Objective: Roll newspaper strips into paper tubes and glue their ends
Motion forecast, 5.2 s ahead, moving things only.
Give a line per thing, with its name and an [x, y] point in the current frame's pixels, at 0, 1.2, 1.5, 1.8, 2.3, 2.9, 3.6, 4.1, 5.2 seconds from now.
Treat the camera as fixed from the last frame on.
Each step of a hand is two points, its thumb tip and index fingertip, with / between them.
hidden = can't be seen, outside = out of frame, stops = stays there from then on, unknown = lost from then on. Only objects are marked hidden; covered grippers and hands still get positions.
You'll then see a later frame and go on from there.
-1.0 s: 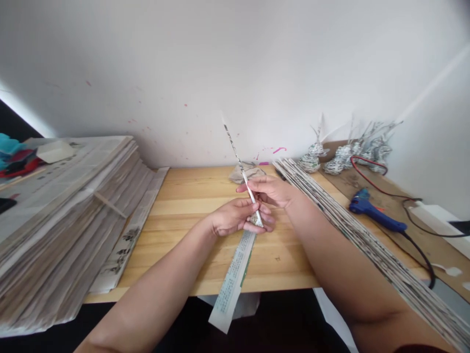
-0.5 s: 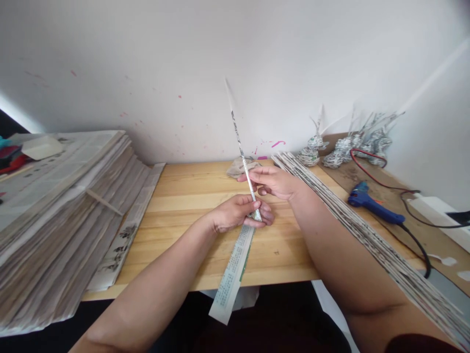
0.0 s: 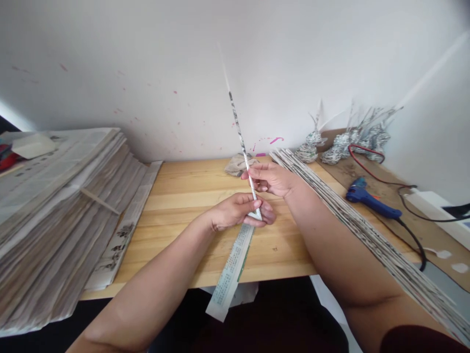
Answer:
newspaper strip rolled into a tube: [252, 184] [249, 172] [248, 171] [246, 171] [243, 166] [242, 157] [241, 149] [245, 139] [233, 131]
left hand: [264, 203]/[271, 210] [262, 200]/[268, 208] [263, 201]/[268, 209] [260, 198]/[267, 206] [257, 196]/[263, 203] [260, 198]/[265, 207] [260, 199]/[267, 209] [261, 201]/[267, 209] [257, 199]/[265, 207]
right hand: [248, 171]/[244, 178] [244, 172]/[247, 160] [250, 169]/[250, 172] [250, 170]/[251, 175] [249, 160]/[239, 176] [244, 170]/[236, 175] [246, 168]/[239, 173] [242, 178]/[242, 182] [243, 173]/[239, 179]

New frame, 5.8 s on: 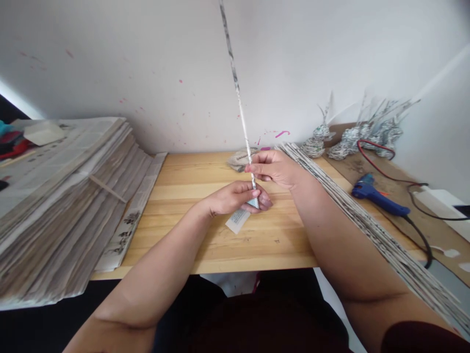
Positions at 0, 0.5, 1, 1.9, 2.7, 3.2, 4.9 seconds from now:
newspaper strip rolled into a tube: [241, 110] [245, 105] [246, 101] [240, 96] [250, 93] [254, 92] [309, 183]
left hand: [261, 193]/[269, 199] [261, 191]/[267, 198] [261, 192]/[268, 199] [261, 192]/[269, 200] [261, 193]/[267, 199] [260, 190]/[265, 194] [213, 151]/[213, 153]
right hand: [249, 167]/[249, 170] [247, 166]/[254, 168] [248, 166]/[244, 172] [248, 170]/[244, 175] [248, 174]/[247, 174] [247, 171]/[251, 173] [242, 155]/[234, 164]

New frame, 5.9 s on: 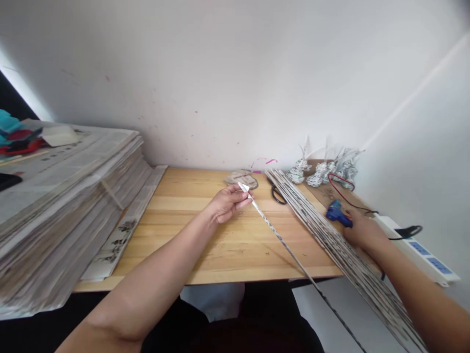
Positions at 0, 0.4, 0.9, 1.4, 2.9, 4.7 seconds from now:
newspaper strip rolled into a tube: [294, 257] [286, 256] [282, 255] [281, 256] [280, 255] [281, 259]
blue hot glue gun: [340, 215] [348, 203] [298, 198] [289, 198] [291, 198] hidden
left hand: [248, 195]/[247, 189] [251, 195]/[250, 189] [254, 197]/[253, 193] [257, 200]/[256, 195] stops
right hand: [347, 226]/[344, 211] [339, 207]/[342, 203] [292, 208]/[285, 204] stops

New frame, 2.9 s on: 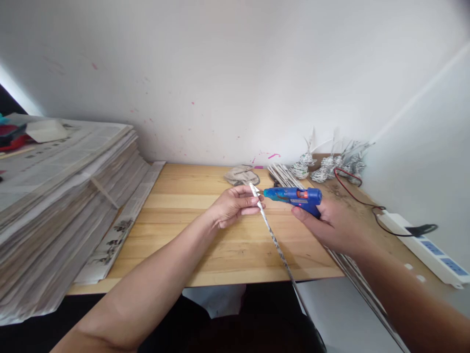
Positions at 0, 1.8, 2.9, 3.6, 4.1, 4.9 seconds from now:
blue hot glue gun: [296, 197] hidden [347, 213] stops
left hand: [260, 200]/[259, 193] [259, 200]/[258, 194] [256, 196]/[256, 189] [253, 192]/[254, 188] stops

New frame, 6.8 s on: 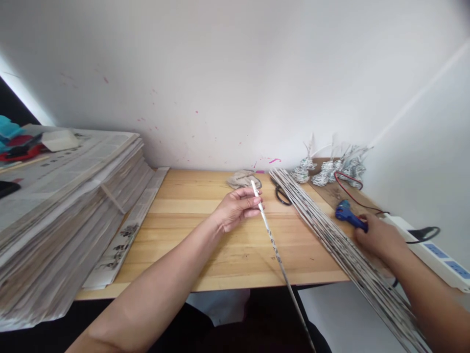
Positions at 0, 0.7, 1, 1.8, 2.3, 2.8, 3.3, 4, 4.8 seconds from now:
newspaper strip rolled into a tube: [281, 262] [282, 264] [282, 265] [282, 265] [281, 265] [281, 265] [287, 269] [286, 265] [285, 264]
blue hot glue gun: [350, 217] [321, 216] [299, 216] [300, 215] [300, 216] [303, 217] [357, 211] [356, 222] [356, 222]
right hand: [357, 226]/[356, 219] [314, 227]/[310, 216] [297, 227]/[294, 218] [299, 226]/[295, 219] [299, 226]/[294, 218] [300, 228]/[295, 220] [354, 217]/[355, 208] [325, 220]/[326, 216] [270, 226]/[265, 243]

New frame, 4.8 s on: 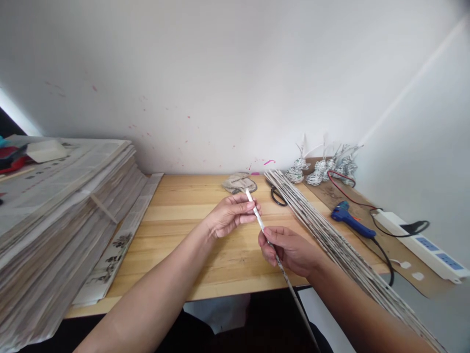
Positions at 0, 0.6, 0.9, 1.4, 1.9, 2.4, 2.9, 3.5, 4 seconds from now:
newspaper strip rolled into a tube: [281, 267] [307, 237] [325, 233] hidden hidden hidden hidden hidden hidden
left hand: [254, 205]/[254, 201] [229, 183]/[229, 180] [239, 187]/[237, 188] [239, 186]/[235, 198] [235, 186]/[234, 199] [223, 180]/[230, 181] [119, 287]/[117, 260] [95, 302]/[110, 266] [102, 293]/[116, 267]
right hand: [265, 229]/[260, 246] [302, 237]/[292, 238] [323, 214]/[315, 211] [271, 210]/[268, 206] [221, 210]/[221, 207] [217, 210]/[221, 214] [216, 212]/[222, 217] stops

